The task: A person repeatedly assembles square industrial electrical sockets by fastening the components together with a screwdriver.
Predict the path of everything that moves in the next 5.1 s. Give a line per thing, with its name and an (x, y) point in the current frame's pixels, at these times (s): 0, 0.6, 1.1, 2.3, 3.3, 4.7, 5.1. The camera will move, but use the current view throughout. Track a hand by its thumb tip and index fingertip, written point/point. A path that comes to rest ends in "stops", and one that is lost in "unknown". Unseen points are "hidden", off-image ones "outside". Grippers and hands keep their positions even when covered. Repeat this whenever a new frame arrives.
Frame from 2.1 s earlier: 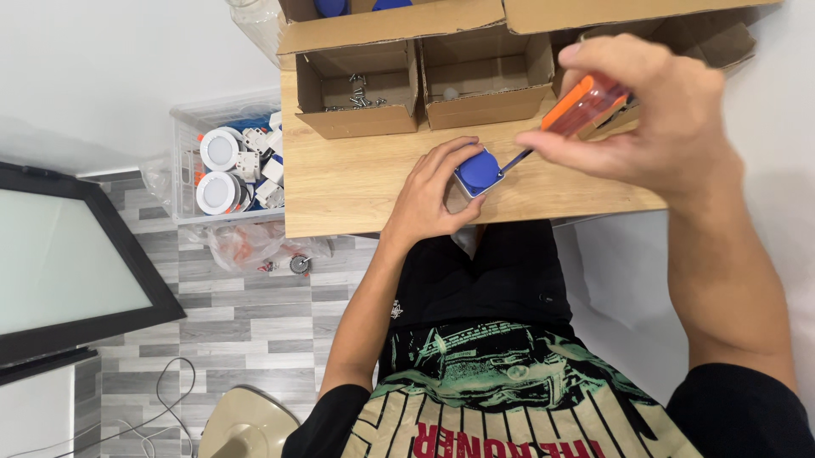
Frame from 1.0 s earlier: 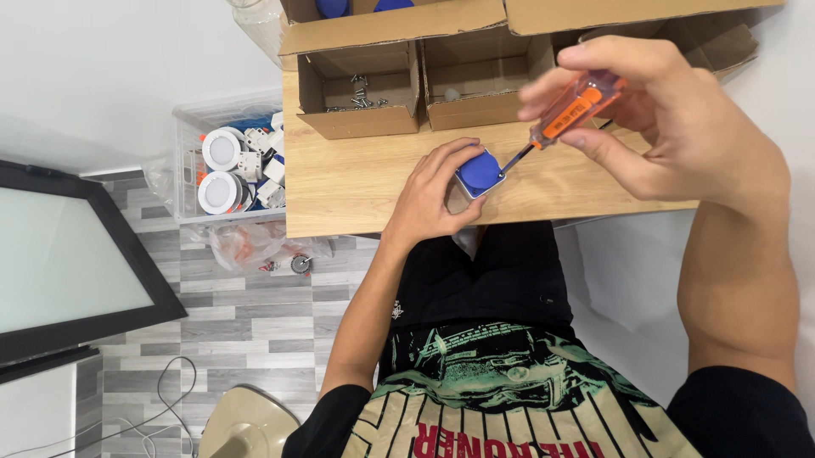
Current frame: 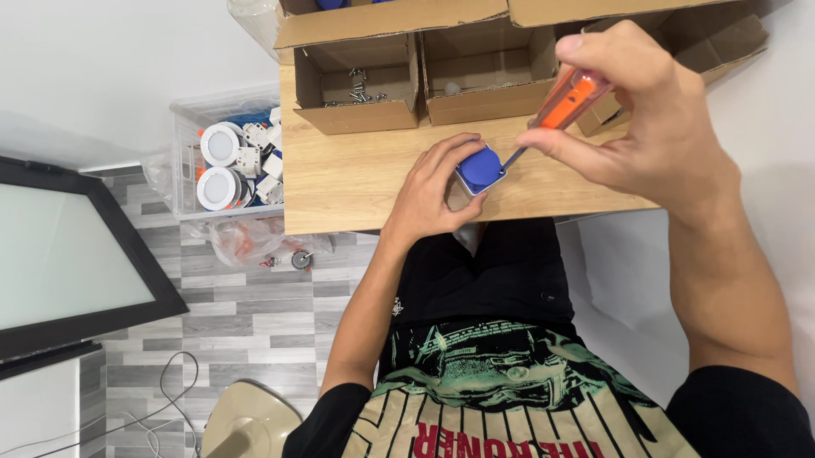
right hand: (519, 137)/(562, 52) (520, 140)/(562, 52) (535, 139)/(570, 48) (555, 128)/(567, 47) (516, 149)/(557, 64) (549, 124)/(566, 34) (536, 155)/(569, 57)

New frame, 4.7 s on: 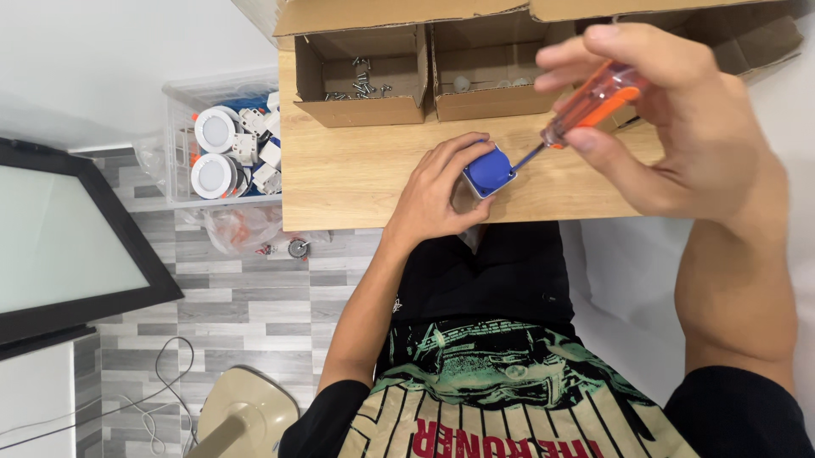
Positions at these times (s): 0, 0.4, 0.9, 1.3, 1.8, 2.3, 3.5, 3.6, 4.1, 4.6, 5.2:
blue and white square socket: (489, 173) (485, 170) (474, 170) (468, 171) (472, 164) (475, 161) (471, 176) stops
orange-handled screwdriver: (572, 117) (571, 133) (602, 177) (604, 176) (606, 174) (457, 85) (575, 158) (583, 173) (605, 203) (622, 199) (654, 186)
small silver screw: hidden hidden hidden hidden hidden hidden (398, 135) (398, 151) (418, 183) (445, 196) (474, 204)
left hand: (490, 197)/(491, 146) (492, 200)/(490, 146) (489, 204)/(477, 152) (488, 209)/(468, 154) (490, 190)/(476, 149) (497, 193)/(478, 145) (402, 167)/(385, 145) (401, 170)/(385, 147) (432, 182)/(426, 169) (446, 199)/(440, 193) (480, 207)/(474, 194)
right hand: (569, 132)/(597, 38) (550, 162)/(597, 61) (629, 219)/(606, 153) unknown

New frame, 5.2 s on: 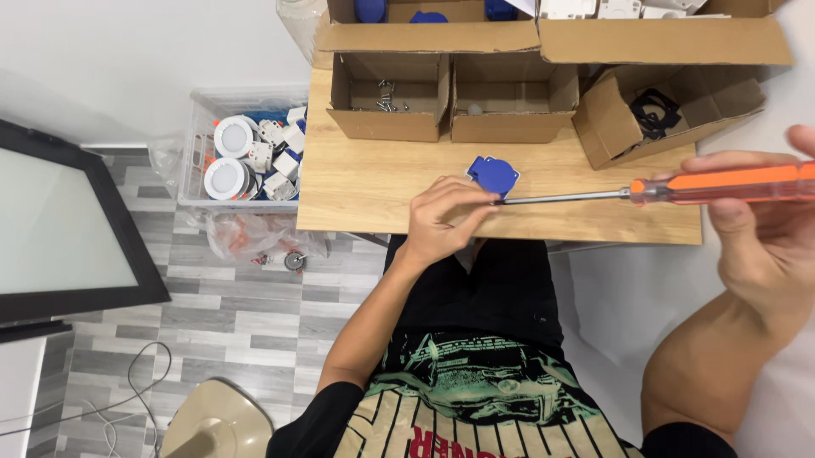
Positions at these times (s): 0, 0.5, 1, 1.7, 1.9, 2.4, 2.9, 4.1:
orange-handled screwdriver: (656, 191) (633, 162) (609, 143) (588, 133) (585, 144) (589, 147) (589, 153) (583, 146)
small silver screw: (495, 202) (512, 201) (513, 194) (512, 191) (514, 190) stops
left hand: (497, 210)/(494, 197) (498, 207)/(502, 159) (506, 223)/(503, 158) (489, 217)/(505, 164) stops
right hand: (726, 193)/(789, 133) (678, 158)/(725, 89) (628, 132)/(665, 67) (573, 136)/(618, 63) (597, 156)/(613, 73) (539, 156)/(622, 87) (584, 163)/(610, 93) (552, 164)/(596, 92)

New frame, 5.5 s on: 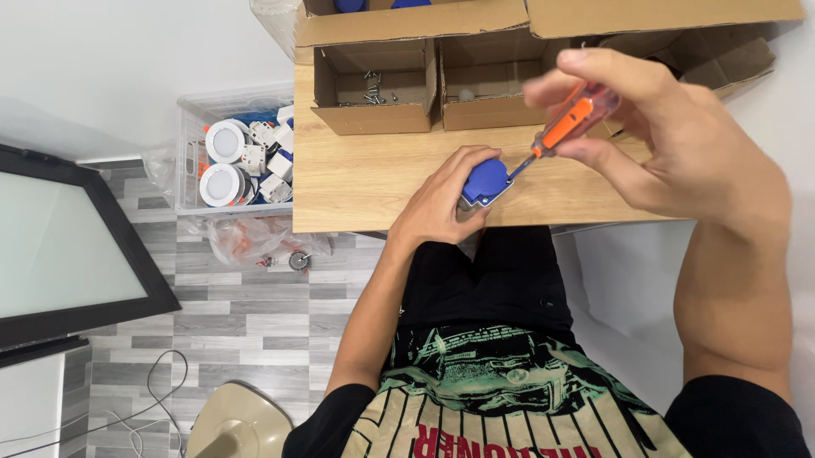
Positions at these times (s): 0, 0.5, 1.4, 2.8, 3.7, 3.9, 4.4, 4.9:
right hand: (564, 146)/(567, 66) (526, 146)/(566, 75) (549, 138)/(566, 56) (560, 133)/(563, 61) (540, 137)/(577, 65) (554, 137)/(575, 65) (533, 148)/(568, 81) (566, 148)/(580, 80)

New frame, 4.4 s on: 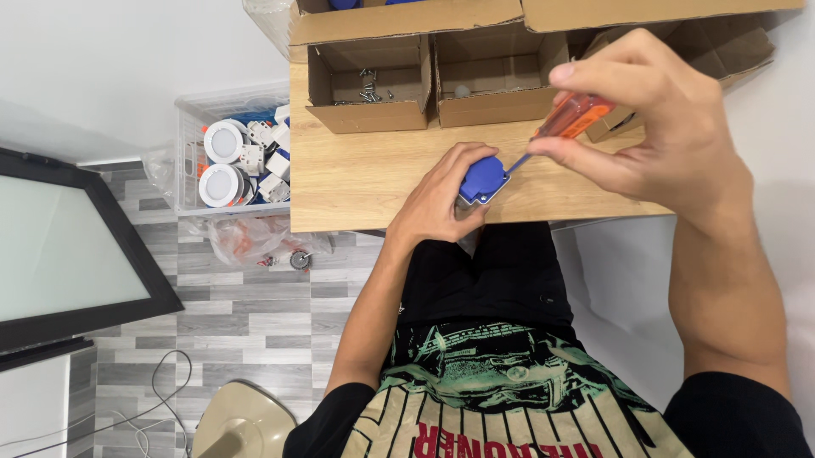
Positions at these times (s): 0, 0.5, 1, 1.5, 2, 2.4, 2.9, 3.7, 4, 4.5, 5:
orange-handled screwdriver: (556, 126) (562, 127) (556, 128) (557, 132) (557, 139) (562, 120) (586, 129) (571, 162) stops
left hand: (481, 209)/(495, 153) (482, 210)/(496, 153) (482, 210)/(495, 153) (483, 211)/(495, 153) (483, 212)/(494, 155) (484, 213)/(494, 155) (496, 214)/(488, 142) (497, 203)/(486, 151) (493, 209)/(491, 163) (492, 201)/(475, 136) (496, 205)/(481, 137)
right hand: (527, 145)/(559, 77) (559, 144)/(571, 75) (561, 143)/(565, 70) (528, 155)/(563, 74) (510, 174)/(561, 87) (523, 143)/(541, 141) (567, 156)/(572, 118) (531, 170)/(534, 147) (527, 166)/(517, 138) (492, 200)/(507, 132) (507, 192)/(509, 137)

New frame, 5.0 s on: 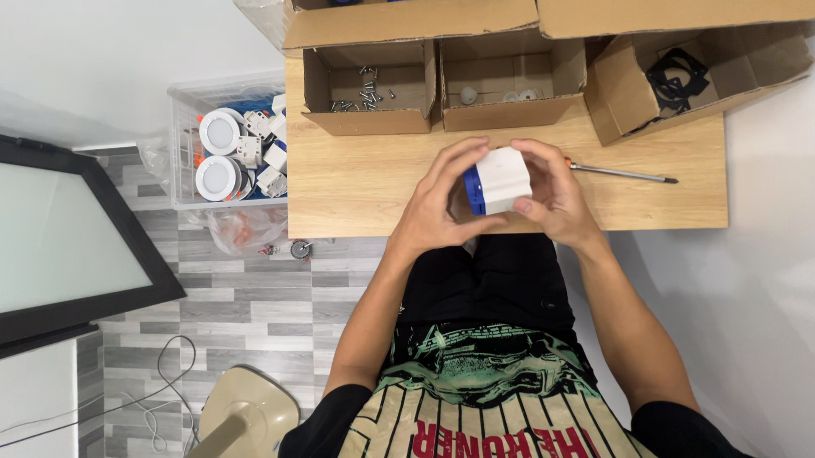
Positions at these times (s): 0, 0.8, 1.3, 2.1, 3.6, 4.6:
blue and white square socket: (498, 182) (499, 178) (495, 178) (489, 186) (495, 195) (478, 187)
left hand: (503, 220)/(488, 150) (499, 226)/(476, 142) (493, 214)/(489, 178) (499, 211)/(469, 173) (498, 223)/(487, 160) (490, 217)/(479, 160)
right hand: (514, 202)/(518, 143) (509, 205)/(522, 140) (508, 208)/(517, 140) (483, 225)/(508, 146) (492, 227)/(511, 157) (482, 227)/(502, 155)

